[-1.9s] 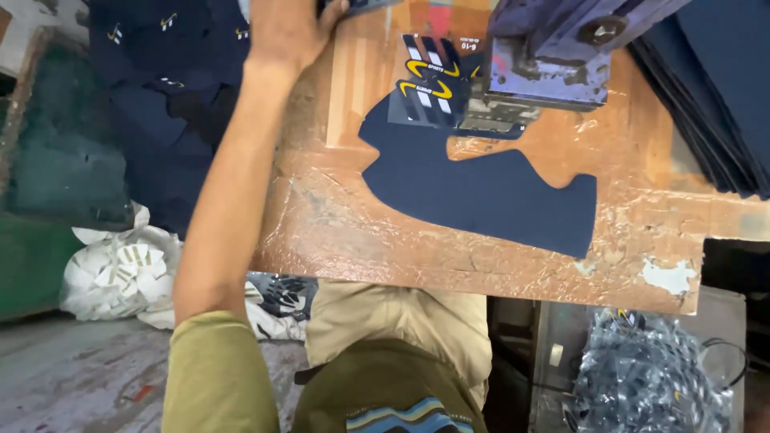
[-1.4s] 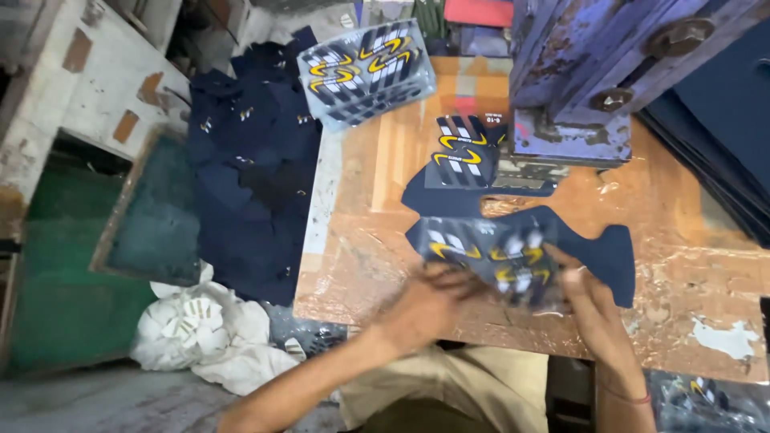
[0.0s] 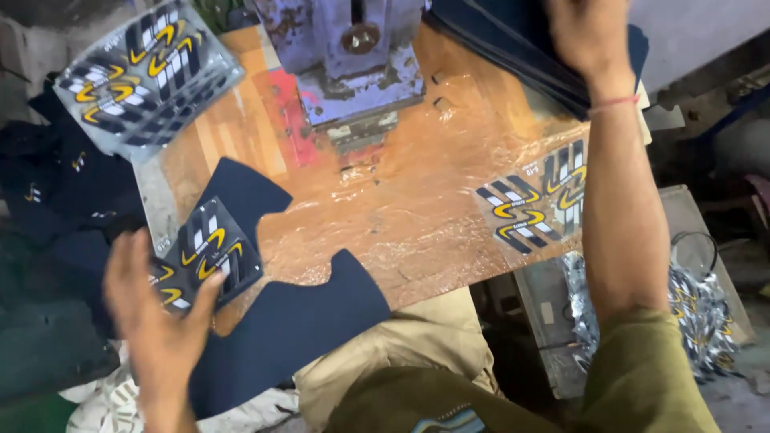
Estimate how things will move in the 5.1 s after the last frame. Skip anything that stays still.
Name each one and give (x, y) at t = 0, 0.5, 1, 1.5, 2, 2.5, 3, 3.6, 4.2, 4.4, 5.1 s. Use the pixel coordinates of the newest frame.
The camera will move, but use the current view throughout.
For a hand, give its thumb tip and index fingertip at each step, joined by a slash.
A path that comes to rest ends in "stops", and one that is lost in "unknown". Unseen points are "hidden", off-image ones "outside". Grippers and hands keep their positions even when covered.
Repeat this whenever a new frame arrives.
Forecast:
navy fabric shoe upper: (259, 307) (267, 323) (267, 323) (267, 323) (267, 323) (267, 323) (267, 323) (267, 323) (267, 323) (267, 323) (228, 340)
navy fabric shoe upper: (535, 24) (365, 261) (365, 205) (372, 203) (343, 213) (368, 209) (363, 214) (368, 213) (346, 206) (347, 203) (320, 225)
clear logo transfer sheet: (199, 262) (178, 271) (178, 271) (178, 271) (178, 271) (178, 271) (178, 271) (178, 271) (181, 267) (191, 268) outside
clear logo transfer sheet: (541, 198) (541, 198) (541, 198) (541, 198) (462, 176) (318, 124) (308, 127) (314, 124) (293, 135) stops
left hand: (221, 279)/(138, 237) (330, 226)/(325, 173) (336, 161)/(283, 112) (340, 177)/(306, 139) (350, 212)/(330, 164) (349, 208)/(316, 168) (349, 207)/(311, 160) (351, 208)/(316, 160) (234, 205)/(195, 167) (183, 251)/(145, 258) (247, 429)/(241, 430)
right hand: (566, 6)/(564, 3) (416, 316)/(407, 301) (393, 159)/(402, 111) (448, 171)/(472, 154) (546, 218)/(551, 214) (386, 129)/(395, 124) (389, 145)/(390, 118) (390, 140)/(391, 122) (412, 191)/(410, 173) (409, 223)/(406, 206) (208, 228)/(178, 217)

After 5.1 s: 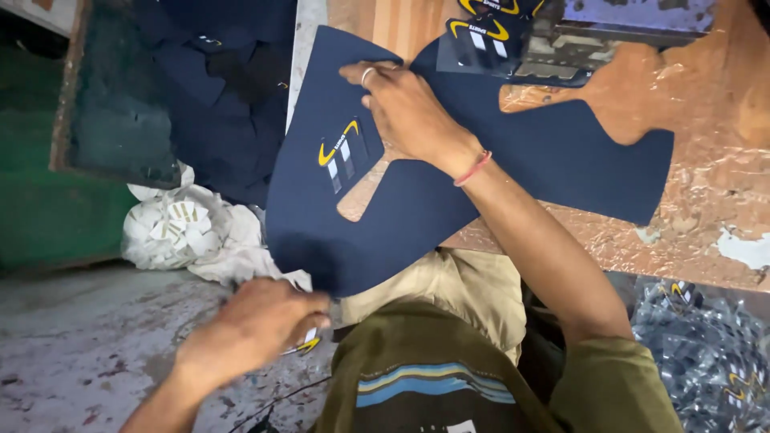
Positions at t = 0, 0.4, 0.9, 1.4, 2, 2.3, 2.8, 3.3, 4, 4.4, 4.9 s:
navy fabric shoe upper: (337, 216) (361, 222) (159, 26) hidden hidden hidden hidden hidden hidden hidden hidden
navy fabric shoe upper: (529, 144) (529, 144) (529, 144) (525, 144) (525, 168) (393, 214) (374, 228) stops
navy fabric shoe upper: hidden hidden hidden hidden outside outside (632, 172) (520, 185) (523, 158) (527, 163) (534, 163)
clear logo transfer sheet: (301, 337) (546, 242) (749, 150) (724, 216) outside outside outside outside outside outside (617, 71)
clear logo transfer sheet: (511, 36) (511, 36) (511, 36) (511, 36) (517, 53) (354, 120) (325, 132) stops
left hand: (324, 303)/(316, 300) (409, 215)/(383, 138) (194, 134)/(186, 118) (476, 70)/outside (500, 67)/outside (338, 155)/(313, 100) (477, 114)/(476, 46) (520, 149)/(507, 53) (510, 125)/(507, 64) (504, 156)/(512, 94) (513, 154)/(518, 92)
right hand: (372, 97)/(351, 72) (616, 244)/(608, 225) (683, 184)/(723, 161) (698, 219)/(697, 214) outside outside (625, 277)/(599, 258) (602, 154)/(635, 100) (702, 213)/outside outside (655, 93)/(658, 68)

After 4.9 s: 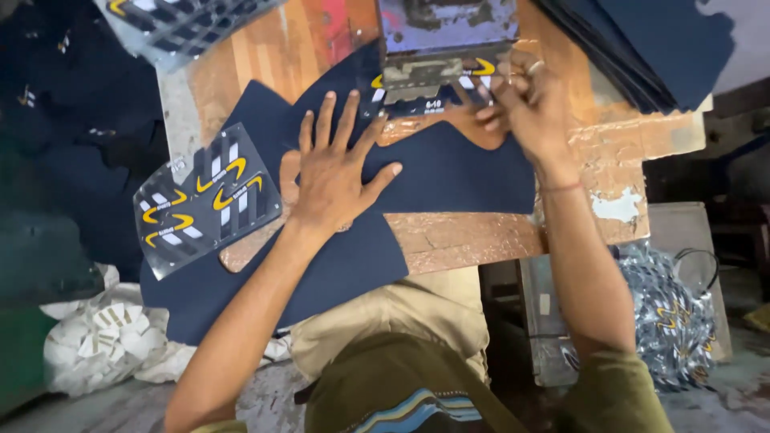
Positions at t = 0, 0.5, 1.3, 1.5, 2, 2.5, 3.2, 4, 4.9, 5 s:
navy fabric shoe upper: (295, 277) (295, 277) (295, 277) (295, 277) (295, 277) (275, 264) (218, 221) (11, 134) hidden hidden
navy fabric shoe upper: (415, 174) (409, 164) (416, 172) (415, 169) (392, 169) (388, 167) (388, 167) (388, 167) (397, 156) (400, 150)
clear logo transfer sheet: (207, 201) (207, 201) (207, 201) (207, 201) (201, 212) (226, 213) (308, 287) (575, 182) (579, 164) (581, 163)
left hand: (398, 170)/(382, 116) (395, 160)/(371, 98) (397, 165)/(371, 101) (397, 164)/(374, 101) (205, 190)/(164, 162) (224, 161)/(200, 154) (321, 255)/(320, 242) (123, 209)/(90, 188) (354, 52)/(336, 39) (380, 44)/(357, 43)
right hand: (498, 88)/(494, 67) (509, 70)/(511, 46) (509, 70)/(511, 49) (508, 77)/(508, 53) (527, 182)/(527, 181) (287, 166)/(262, 146) (330, 291)/(299, 236) (529, 190)/(544, 194) (545, 163)/(549, 164) (545, 163)/(551, 166)

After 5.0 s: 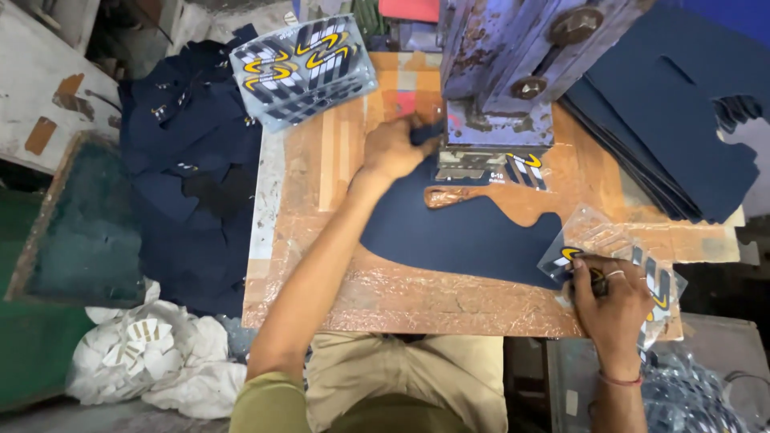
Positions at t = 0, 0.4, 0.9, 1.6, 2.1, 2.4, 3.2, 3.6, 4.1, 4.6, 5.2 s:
navy fabric shoe upper: (445, 229) (350, 284) (305, 310) (317, 318) stops
navy fabric shoe upper: hidden (674, 99) (690, 80) (429, 285) (438, 244) (449, 247) (450, 239) (446, 247) (442, 257) (438, 250) (446, 249)
clear logo transfer sheet: (496, 166) (356, 199) (307, 221) (297, 236) stops
clear logo transfer sheet: (614, 267) (635, 287) (635, 287) (635, 287) (635, 287) (635, 287) (648, 282) (686, 321) (459, 224) (464, 229) (476, 187)
left hand: (439, 139)/(420, 136) (309, 213)/(285, 199) (318, 250)/(284, 202) (431, 259)/(407, 187) (431, 188)/(413, 134) (435, 193)/(422, 140) (434, 226)/(430, 184) (431, 243)/(428, 192) (421, 245)/(435, 196) (431, 242)/(433, 193) (419, 232)/(417, 203)
right hand: (579, 261)/(585, 265) (656, 231)/(677, 231) (667, 120)/(673, 119) (468, 354)/(464, 334) (481, 202)/(505, 169) (485, 206)/(502, 180) (552, 251)/(585, 246) (743, 369)/(759, 375) (514, 223)/(515, 206) (517, 247)/(524, 215) (524, 194)/(533, 166)

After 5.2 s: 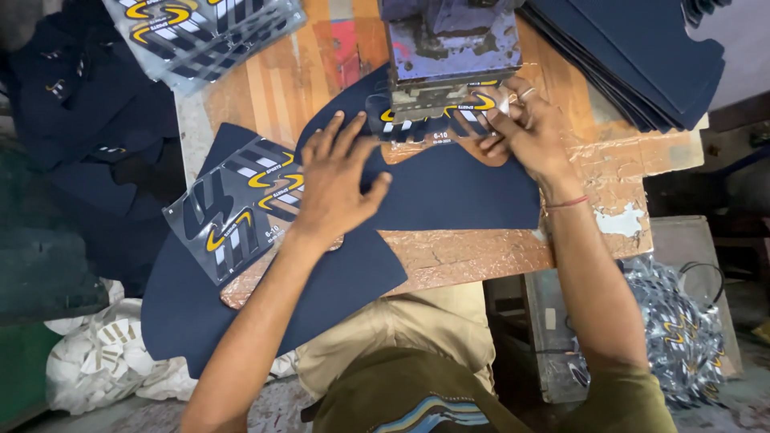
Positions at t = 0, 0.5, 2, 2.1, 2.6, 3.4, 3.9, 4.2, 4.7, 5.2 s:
navy fabric shoe upper: (271, 307) (271, 307) (271, 307) (271, 307) (271, 307) (305, 264) (334, 283) (309, 278) (247, 288) hidden
navy fabric shoe upper: (415, 190) (416, 187) (413, 183) (414, 183) (420, 186) (376, 204) stops
clear logo transfer sheet: (238, 207) (238, 207) (238, 207) (238, 207) (238, 207) (345, 206) (320, 192) (326, 289) (500, 183) (511, 199)
clear logo transfer sheet: (439, 114) (453, 107) (458, 103) (458, 104) (455, 97) (444, 121) stops
left hand: (383, 176)/(376, 143) (372, 113)/(361, 51) (380, 116)/(376, 86) (380, 116)/(376, 85) (364, 128)/(357, 79) (310, 200)/(288, 160) (288, 170)/(282, 152) (268, 152)/(285, 156) (200, 282)/(123, 239) (164, 112)/(93, 69)
right hand: (493, 115)/(499, 80) (500, 107)/(514, 67) (492, 97)/(530, 49) (493, 95)/(532, 48) (503, 108)/(537, 72) (382, 196)/(395, 129) (353, 154)/(340, 148) (372, 317)/(346, 310) (551, 184)/(564, 164) (559, 201)/(568, 185)

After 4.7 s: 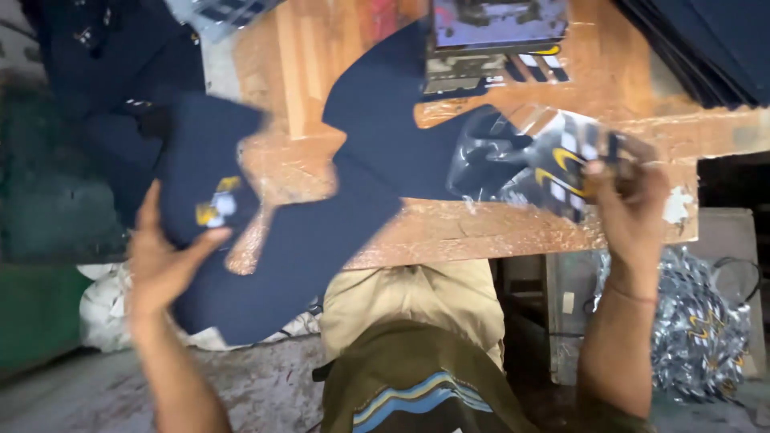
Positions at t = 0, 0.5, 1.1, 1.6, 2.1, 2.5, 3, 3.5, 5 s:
navy fabric shoe upper: (415, 150) (415, 150) (415, 150) (428, 189) (343, 248) (299, 247) (300, 257) stops
navy fabric shoe upper: hidden hidden hidden (666, 37) (721, 24) (688, 66) (460, 229) (458, 160) (453, 158)
clear logo transfer sheet: (547, 162) (552, 184) hidden hidden hidden hidden hidden hidden hidden
clear logo transfer sheet: (505, 66) (505, 66) (505, 66) (505, 66) (349, 161) (298, 141) (275, 153) stops
clear logo transfer sheet: hidden outside (335, 25) (607, 218) outside outside outside outside (439, 39)
left hand: (226, 234)/(155, 182) (204, 55)/(138, 1) (339, 138)/(353, 89) (393, 81)/(379, 54) (285, 185)/(256, 172) (327, 166)/(289, 92) (453, 201)/(424, 119) (436, 100)/(396, 34) (438, 156)/(417, 91)
right hand: (605, 169)/(622, 148) (605, 191)/(617, 175) (628, 216)/(595, 187) (656, 219)/(670, 209) (685, 44)/(708, 27) (655, 214)/(652, 194) (534, 213)/(550, 167) (512, 100)/(538, 51) (499, 90)/(515, 63)

